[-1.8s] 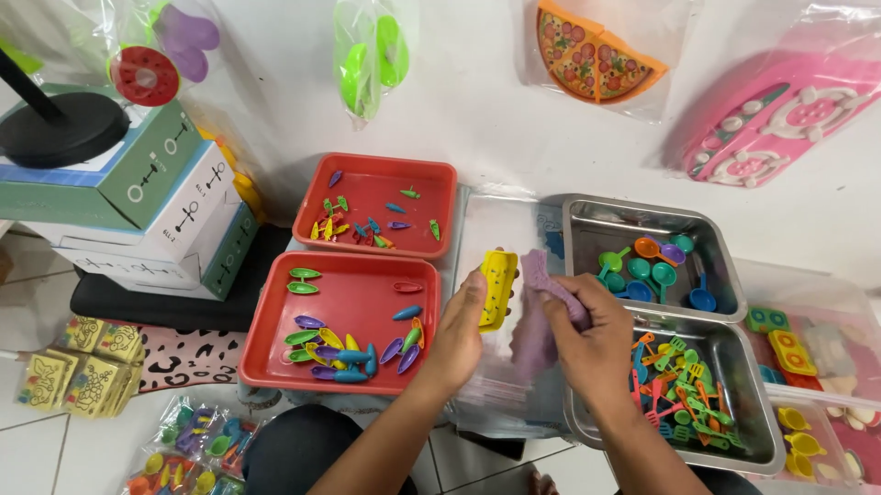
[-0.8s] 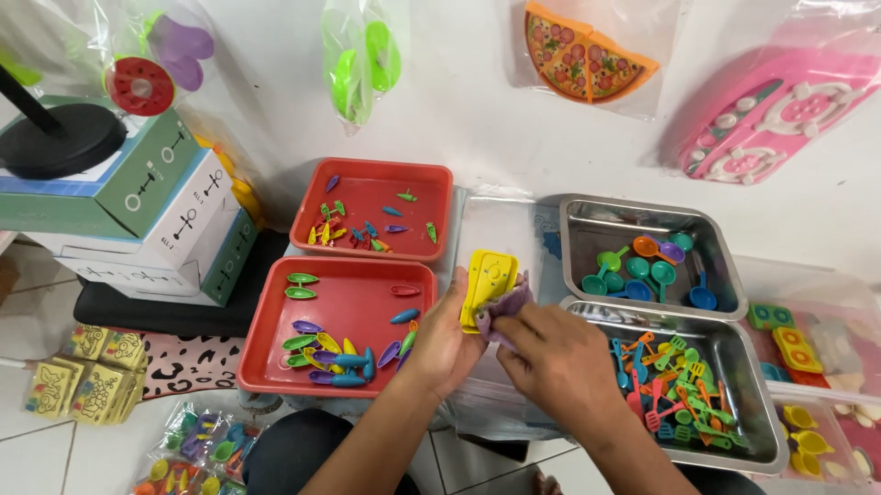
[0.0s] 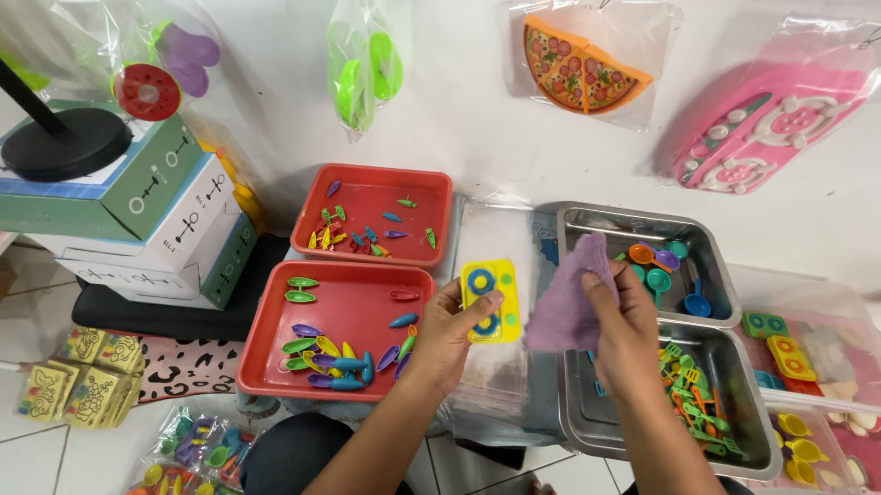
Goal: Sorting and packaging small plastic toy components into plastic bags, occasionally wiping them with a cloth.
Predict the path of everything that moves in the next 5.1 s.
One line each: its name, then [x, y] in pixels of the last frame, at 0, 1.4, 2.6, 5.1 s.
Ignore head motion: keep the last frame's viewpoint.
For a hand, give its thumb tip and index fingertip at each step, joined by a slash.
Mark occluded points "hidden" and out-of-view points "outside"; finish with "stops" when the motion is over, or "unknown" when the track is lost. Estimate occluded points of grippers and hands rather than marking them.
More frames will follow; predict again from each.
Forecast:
purple and grey cloth: [571, 300] [488, 303] [585, 289] [453, 266]
yellow toy stove with blue burners: [490, 301] [472, 261] [505, 314] [480, 315]
left hand: [499, 298]/[490, 283] [473, 296]/[474, 257] [502, 326]/[487, 278] [438, 250]/[434, 242]
right hand: [592, 276]/[586, 280] [491, 354]/[481, 294] [599, 284]/[587, 269] [748, 417]/[767, 412]

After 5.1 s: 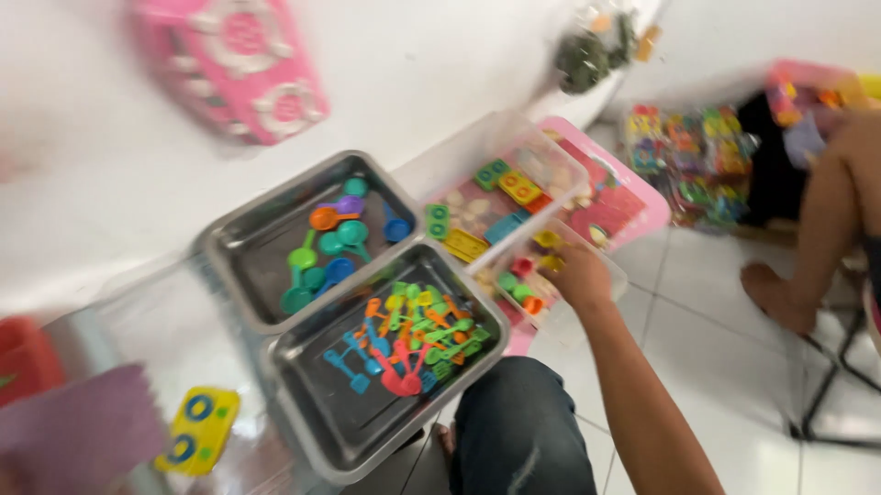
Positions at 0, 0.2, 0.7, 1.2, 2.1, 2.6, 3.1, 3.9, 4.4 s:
purple and grey cloth: [80, 433] [67, 429] [118, 462] [186, 447] [193, 428] [237, 415] [237, 406] [248, 411] [228, 417]
small yellow toy pot: hidden [499, 235] [218, 371] [197, 411] [201, 382] [218, 413] [240, 357] [209, 406] [241, 445]
left hand: [12, 452]/[16, 435] [28, 463]/[34, 430] [150, 494]/[143, 439] [163, 444]/[193, 404] [104, 447]/[169, 398] [199, 410]/[234, 372] [184, 427]/[215, 393] [226, 407]/[247, 386] [199, 415]/[220, 392]
right hand: [543, 272]/[555, 256] [496, 256]/[502, 226] [227, 401]/[204, 358] [216, 440]/[178, 392] [229, 408]/[223, 376] [240, 439]/[183, 398] [263, 382]/[208, 341] [247, 418]/[170, 405] [259, 437]/[200, 398]

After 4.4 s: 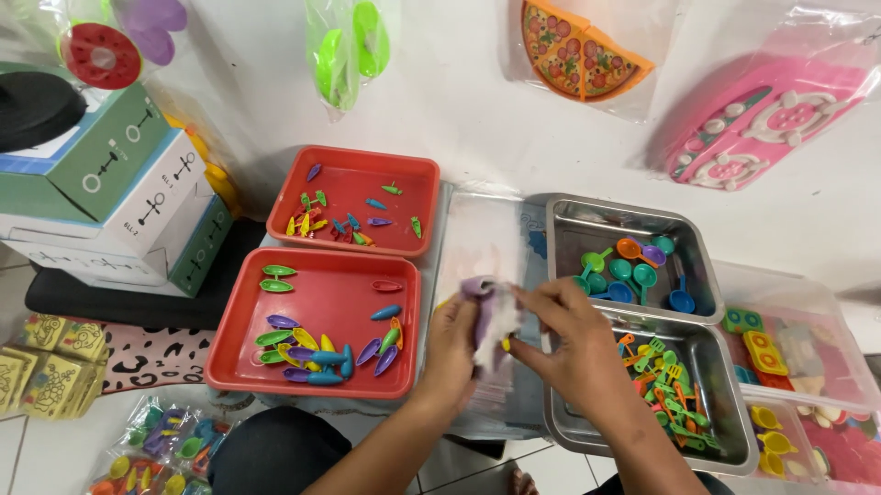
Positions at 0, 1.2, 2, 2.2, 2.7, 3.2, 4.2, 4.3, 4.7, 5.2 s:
purple and grey cloth: [490, 319] [499, 310] [497, 311] [509, 319] [497, 308] [434, 267] [435, 270] [433, 268] [492, 296] [512, 328]
small yellow toy pot: [505, 344] hidden [527, 306] stops
teal toy frying pan: hidden hidden hidden hidden hidden hidden hidden hidden [538, 277] [521, 299]
left hand: [474, 303]/[498, 300] [500, 305]/[512, 303] [502, 302]/[497, 310] [527, 319]/[511, 321] [512, 309]/[490, 313] [386, 248]/[416, 241] [394, 266]/[412, 256] [396, 275]/[412, 260] [455, 302]/[479, 296] [509, 317]/[506, 319]
right hand: [513, 348]/[510, 294] [517, 347]/[508, 323] [525, 324]/[531, 296] [537, 307]/[544, 285] [532, 311]/[530, 299] [533, 303]/[529, 297] [651, 290]/[662, 274] [659, 287]/[675, 266] [563, 295]/[542, 263] [545, 325]/[540, 306]

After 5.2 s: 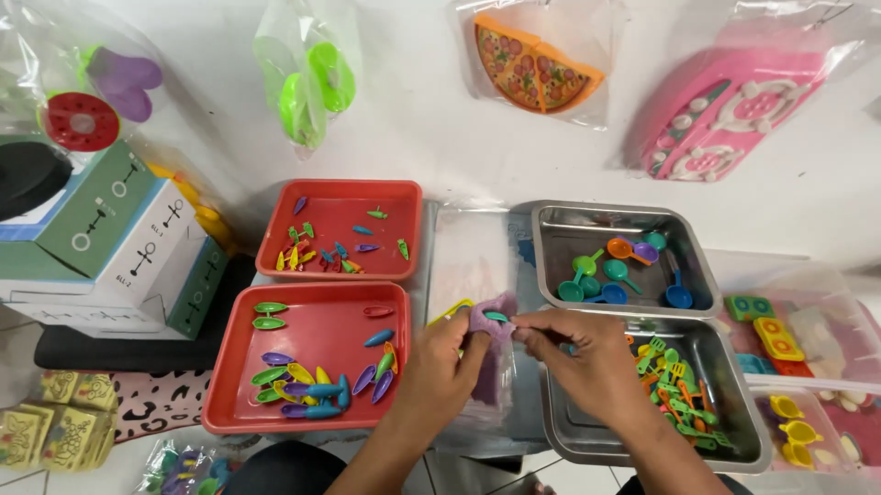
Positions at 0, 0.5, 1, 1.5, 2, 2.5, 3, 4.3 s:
purple and grey cloth: [490, 346] [523, 334] [482, 307] [481, 329] [497, 345] [514, 359] [414, 278] [423, 294]
teal toy frying pan: [497, 316] [481, 312] [467, 307] [490, 308] [505, 329] [528, 314] [534, 279] [475, 286]
left hand: [486, 336]/[484, 338] [506, 346]/[511, 320] [463, 323]/[479, 327] [475, 328]/[489, 322] [495, 338]/[499, 343] [513, 354]/[508, 367] [370, 272]/[391, 268] [401, 274]/[411, 268]
right hand: [524, 340]/[517, 322] [539, 356]/[530, 352] [488, 354]/[480, 330] [511, 330]/[511, 309] [507, 337]/[500, 319] [531, 328]/[520, 306] [538, 280]/[532, 264] [650, 366]/[645, 352]

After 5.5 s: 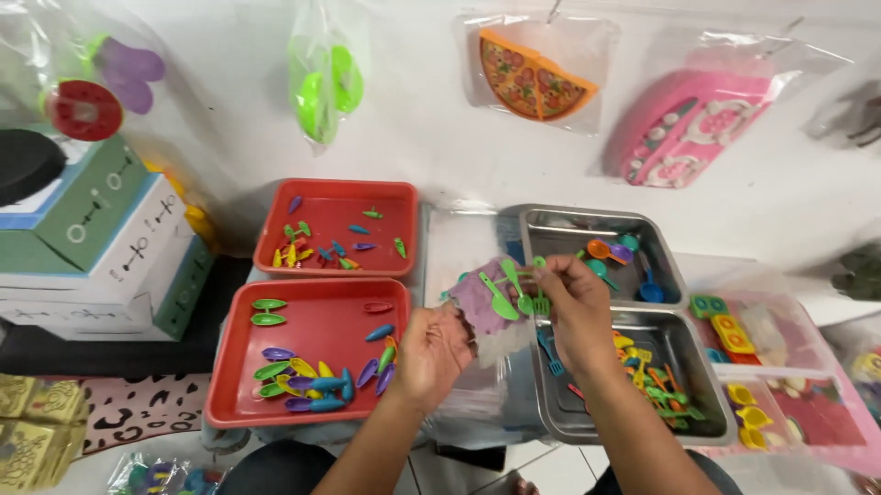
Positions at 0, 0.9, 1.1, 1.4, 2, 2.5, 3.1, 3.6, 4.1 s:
purple and grey cloth: [489, 308] [506, 336] [498, 341] [502, 335] [501, 344] [502, 340] [493, 320] [507, 348] [501, 343]
green toy utensil set: [512, 290] [541, 348] [529, 342] [531, 349] [526, 363] [526, 361] [539, 288] [523, 312] [520, 314]
left hand: [442, 297]/[466, 307] [505, 346]/[512, 321] [513, 338]/[492, 346] [502, 342]/[504, 311] [505, 329]/[496, 353] [509, 326]/[499, 350] [480, 301]/[487, 328] [500, 332]/[492, 349] [501, 323]/[488, 349]
right hand: [539, 272]/[540, 274] [530, 325]/[530, 313] [536, 311]/[522, 298] [532, 321]/[520, 305] [525, 324]/[522, 299] [523, 322]/[517, 315] [562, 285]/[558, 278] [529, 312]/[526, 304] [529, 316]/[527, 309]

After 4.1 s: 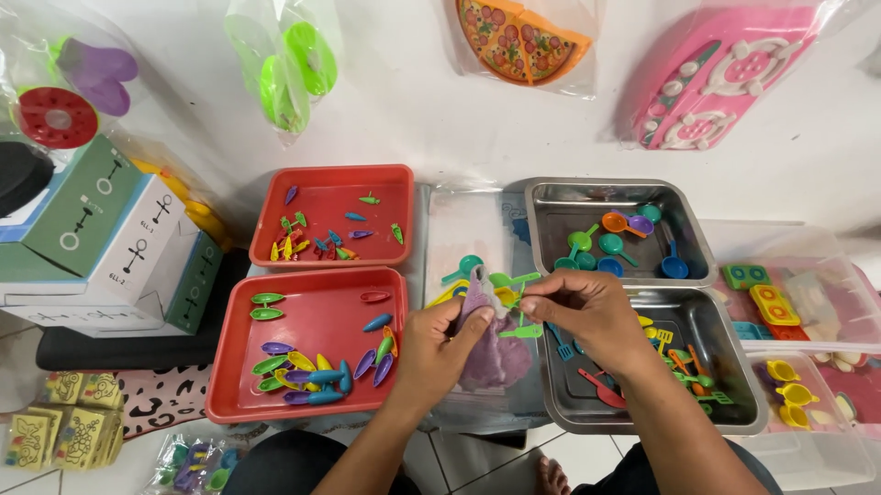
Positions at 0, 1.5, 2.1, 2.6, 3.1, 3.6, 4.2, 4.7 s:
purple and grey cloth: [490, 337] [482, 303] [483, 304] [491, 316] [495, 335] [492, 324] [495, 341] [430, 283]
green toy utensil set: [518, 302] [499, 266] [496, 269] [512, 275] [514, 290] [540, 296] [519, 309] [542, 276]
left hand: [490, 315]/[477, 345] [479, 298]/[478, 299] [452, 312]/[472, 312] [482, 313]/[492, 301] [499, 328]/[503, 307] [505, 321]/[503, 296] [496, 329]/[498, 308] [388, 266]/[411, 262]
right hand: [526, 304]/[525, 296] [506, 297]/[528, 258] [503, 307]/[530, 264] [502, 323]/[517, 260] [529, 298]/[511, 276] [545, 276]/[543, 270] [530, 299]/[523, 273] [554, 264]/[553, 258]

